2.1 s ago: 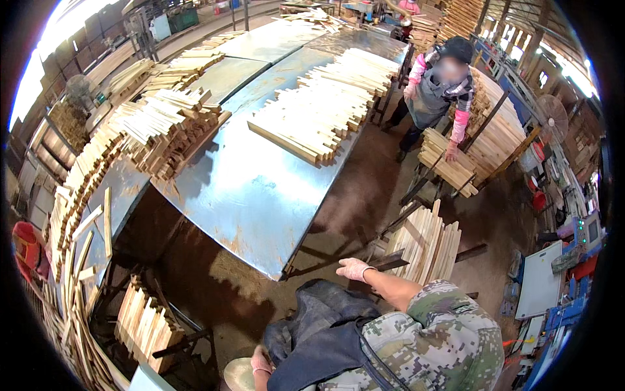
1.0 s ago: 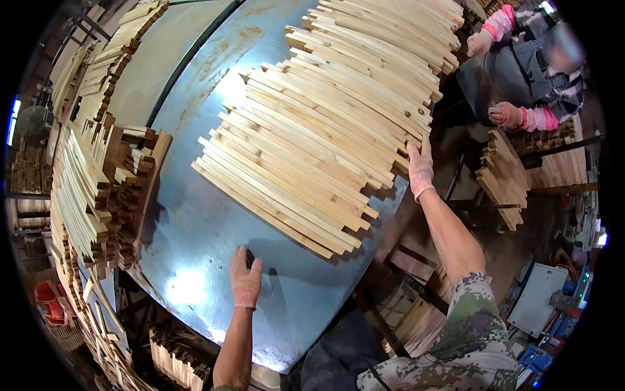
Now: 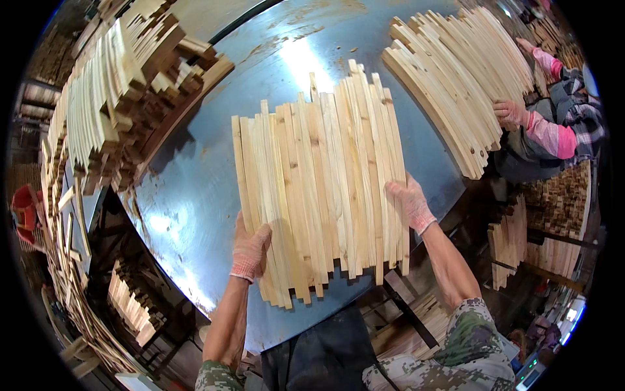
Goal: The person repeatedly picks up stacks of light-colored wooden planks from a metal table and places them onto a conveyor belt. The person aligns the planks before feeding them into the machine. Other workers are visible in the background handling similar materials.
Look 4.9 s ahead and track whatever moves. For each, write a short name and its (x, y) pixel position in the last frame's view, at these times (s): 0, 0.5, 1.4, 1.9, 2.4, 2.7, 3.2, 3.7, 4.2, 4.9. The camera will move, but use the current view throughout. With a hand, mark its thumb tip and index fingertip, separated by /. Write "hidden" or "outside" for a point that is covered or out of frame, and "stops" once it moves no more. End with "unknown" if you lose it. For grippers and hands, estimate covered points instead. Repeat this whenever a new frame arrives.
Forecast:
stack of pale wooden planks: (320, 191) (271, 303) outside outside outside outside outside outside outside hidden
left hand: (268, 227)/(252, 214) (257, 308)/(250, 292) outside outside outside outside outside outside outside outside
right hand: (390, 185)/(391, 171) (357, 255)/(350, 239) outside outside outside outside outside outside outside (270, 390)/(272, 387)

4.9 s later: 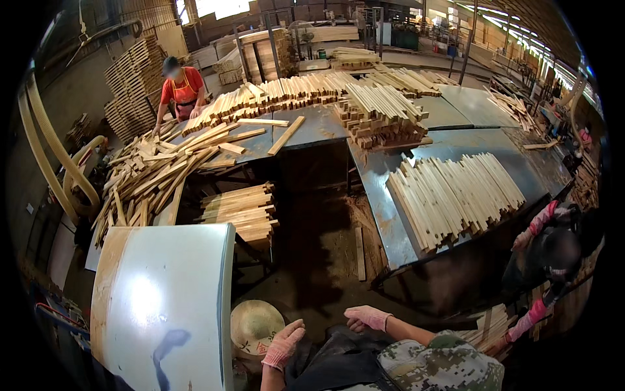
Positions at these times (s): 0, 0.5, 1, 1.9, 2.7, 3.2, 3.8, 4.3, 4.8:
single wide wooden plank: (286, 135) (286, 135) (286, 135) (278, 153) (212, 172) stops
stack of pale wooden planks: (298, 88) (298, 88) (298, 88) (298, 88) (298, 88) (291, 89) (289, 92) (290, 101) (293, 110)
left hand: (301, 329)/(302, 321) (303, 244)/(299, 245) (297, 180)/(289, 178) (268, 153)/(262, 150) (272, 109)/(264, 109) (274, 107)/(264, 110) (272, 113)/(267, 114) (272, 116)/(268, 122) (277, 110)/(275, 115)
right hand: (346, 314)/(345, 317) (372, 282)/(376, 287) (354, 240)/(357, 249) (323, 147)/(321, 148) (311, 102)/(316, 99) (312, 103)/(317, 106) (313, 110)/(317, 111) stops

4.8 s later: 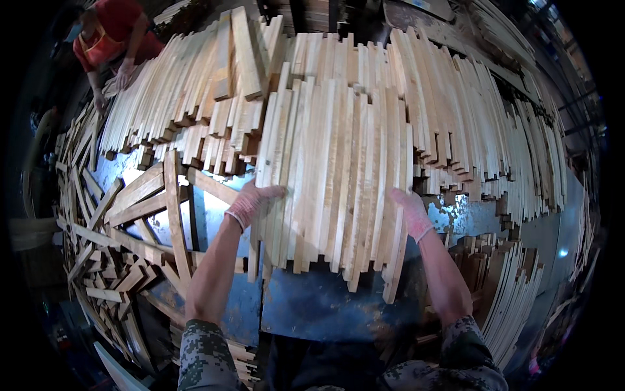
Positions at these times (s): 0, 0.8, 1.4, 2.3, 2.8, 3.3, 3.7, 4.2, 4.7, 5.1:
stack of pale wooden planks: (334, 181) (218, 315) (188, 373) (189, 361) (191, 360) (193, 357) (194, 354) (196, 353) (197, 349) (191, 351)
left hand: (285, 189)/(280, 183) (224, 355)/(209, 333) (222, 388)/(219, 380) (216, 373)/(218, 367) (215, 369)/(218, 364) (212, 370)/(227, 368) (212, 371)/(224, 368) (213, 367)/(222, 370) (219, 369)/(221, 371) (218, 335)/(220, 332)
right hand: (393, 192)/(390, 192) (321, 291)/(321, 273) (204, 358)/(203, 343) (191, 338)/(195, 325) (193, 336)/(198, 322) (195, 334)/(200, 324) (200, 332)/(205, 321) (199, 328)/(207, 318) (195, 324)/(204, 315) (198, 320)/(206, 305)

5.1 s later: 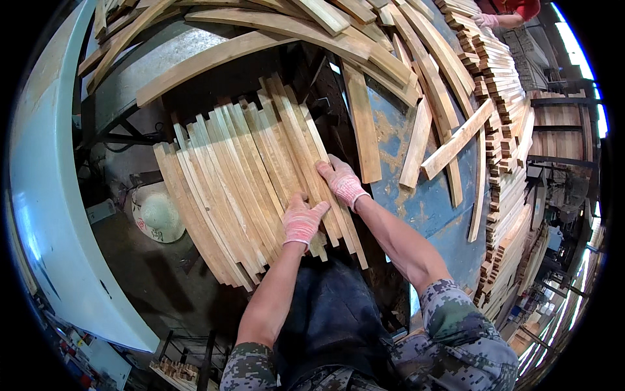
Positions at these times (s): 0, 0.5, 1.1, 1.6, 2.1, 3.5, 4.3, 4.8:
single thin wooden plank: (335, 186) (337, 189) (262, 249) (251, 254) (252, 246) hidden hidden hidden
left hand: (327, 203)/(307, 196) (323, 196)/(308, 196) (278, 242)/(272, 230) (267, 248)/(262, 239) (274, 240)/(274, 237) (297, 242)/(294, 237) (476, 212)/(471, 195) (484, 182)/(479, 164)
right hand: (318, 162)/(328, 157) (321, 167)/(332, 161) (289, 225)/(296, 206) (312, 153)/(319, 160) (317, 166)/(332, 159) (307, 192)/(316, 171) (478, 245)/(485, 248) (479, 240)/(473, 244)

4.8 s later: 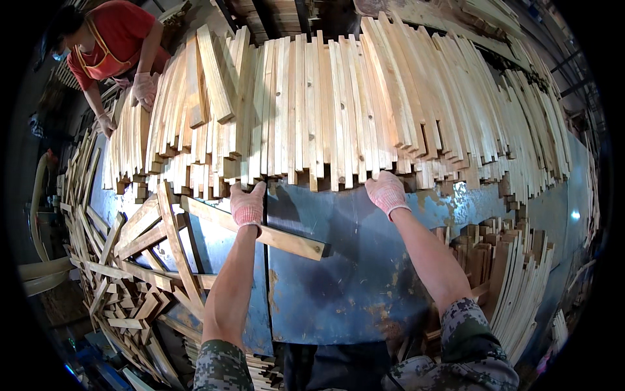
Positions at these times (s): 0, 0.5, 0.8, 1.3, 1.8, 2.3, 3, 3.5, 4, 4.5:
stack of knotty wooden planks: (311, 112) (306, 139) (311, 220) (312, 280) (315, 274) (315, 309) outside outside outside outside
left hand: (261, 184)/(241, 184) (257, 212)/(244, 216) (265, 289)/(253, 290) (262, 311)/(243, 293) (275, 288)/(258, 271) (284, 327)/(273, 305) outside outside outside outside
right hand: (371, 181)/(379, 184) (372, 211)/(378, 212) (372, 288)/(376, 288) (384, 301)/(395, 281) (377, 275)/(390, 253) (386, 296)/(383, 281) outside outside outside outside

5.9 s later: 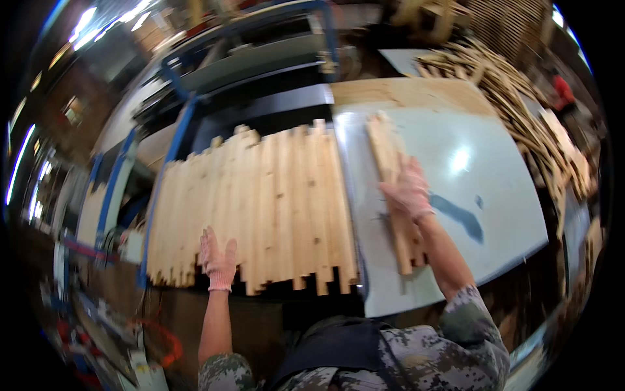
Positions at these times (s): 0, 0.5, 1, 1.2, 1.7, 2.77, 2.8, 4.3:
stack of pale wooden planks: (215, 210) (172, 226) (172, 226) (172, 226) (172, 226) hidden hidden hidden
stack of knotty wooden planks: (303, 210) (293, 212) (307, 205) (297, 185) (297, 185) hidden hidden hidden
left hand: (232, 246)/(206, 231) (140, 253)/(119, 250) (137, 257)/(126, 246) (134, 259)/(121, 250) (268, 320)/(275, 318) (360, 295)/(355, 298) (364, 296)/(358, 299) (492, 335)/(488, 328)
right hand: (384, 186)/(399, 153) (345, 202)/(359, 182) (343, 189)/(356, 174) (337, 205)/(353, 187) (352, 260)/(362, 240) (403, 382)/(401, 382) (405, 382)/(402, 382) outside

